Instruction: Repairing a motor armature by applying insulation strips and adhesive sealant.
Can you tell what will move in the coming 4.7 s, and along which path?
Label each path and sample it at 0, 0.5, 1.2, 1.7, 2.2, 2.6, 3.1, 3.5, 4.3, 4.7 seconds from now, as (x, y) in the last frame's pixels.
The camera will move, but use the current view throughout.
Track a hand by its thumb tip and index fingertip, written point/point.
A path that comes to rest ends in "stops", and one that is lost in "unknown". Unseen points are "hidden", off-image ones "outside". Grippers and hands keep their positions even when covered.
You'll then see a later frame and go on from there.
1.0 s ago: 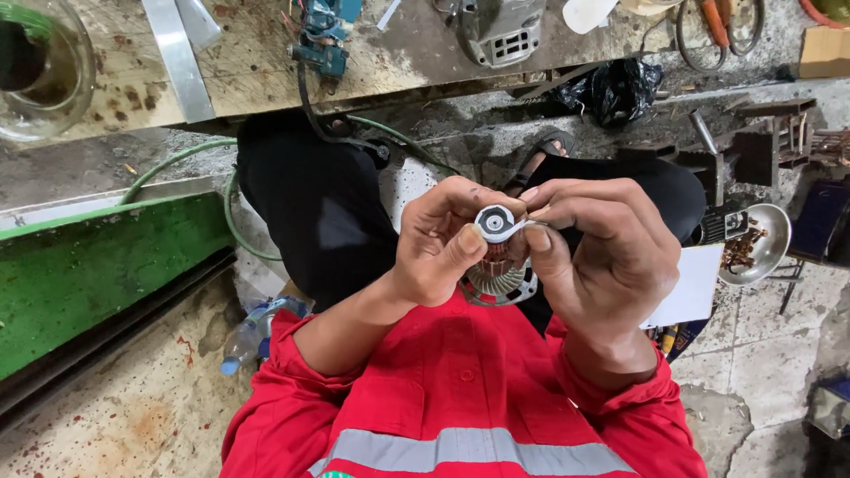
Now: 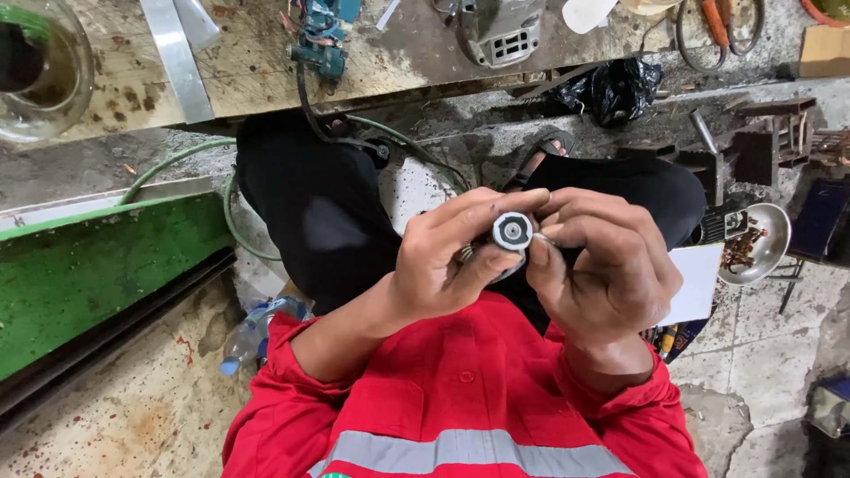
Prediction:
motor armature with fan and metal flange: (502, 244) (503, 254) (498, 254) (504, 256) (505, 252) (509, 237) (495, 240) (498, 229) stops
pale insulation strip: (530, 236) (541, 269) (520, 254) (521, 268) (523, 265) (528, 247) (510, 254) (488, 256) (469, 232) (470, 233)
left hand: (510, 253)/(529, 194) (534, 280)/(540, 226) (502, 262)/(521, 206) (501, 274)/(526, 220) (504, 271)/(524, 222) (511, 250)/(525, 210) (500, 256)/(516, 218) (477, 260)/(504, 217) (469, 237)/(494, 203) (464, 237)/(495, 201)
right hand: (538, 241)/(558, 231) (548, 279)/(565, 261) (527, 261)/(547, 249) (529, 274)/(546, 248) (527, 271)/(547, 256) (536, 245)/(551, 242) (522, 255)/(530, 246) (490, 304)/(497, 266) (511, 270)/(476, 242) (499, 268)/(482, 240)

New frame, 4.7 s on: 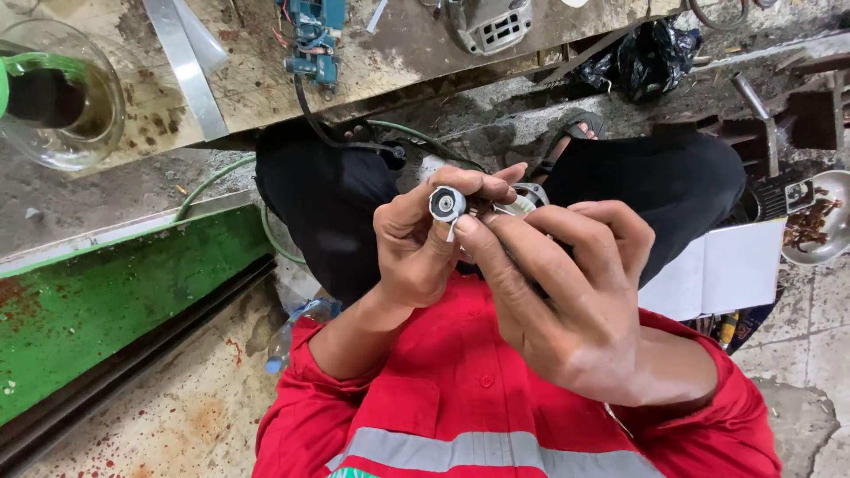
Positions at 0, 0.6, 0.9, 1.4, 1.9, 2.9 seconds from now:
motor armature with fan and metal flange: (481, 210) (481, 217) (486, 229) (486, 229) (499, 214) (503, 225)
pale insulation strip: (456, 218) (450, 168) (459, 175) (461, 176) (475, 180) (477, 186)
metal scissors with orange-wrapped handles: (730, 5) (730, 5) outside outside (563, 236) (549, 241)
left hand: (449, 222)/(482, 184) (446, 189)/(463, 145) (451, 202)/(466, 150) (448, 198)/(479, 151) (472, 209)/(474, 148) (477, 213)/(489, 154)
right hand: (485, 250)/(466, 224) (722, 11)/outside outside (762, 37)/(780, 11) (555, 268)/(595, 234) (538, 270)/(578, 228)

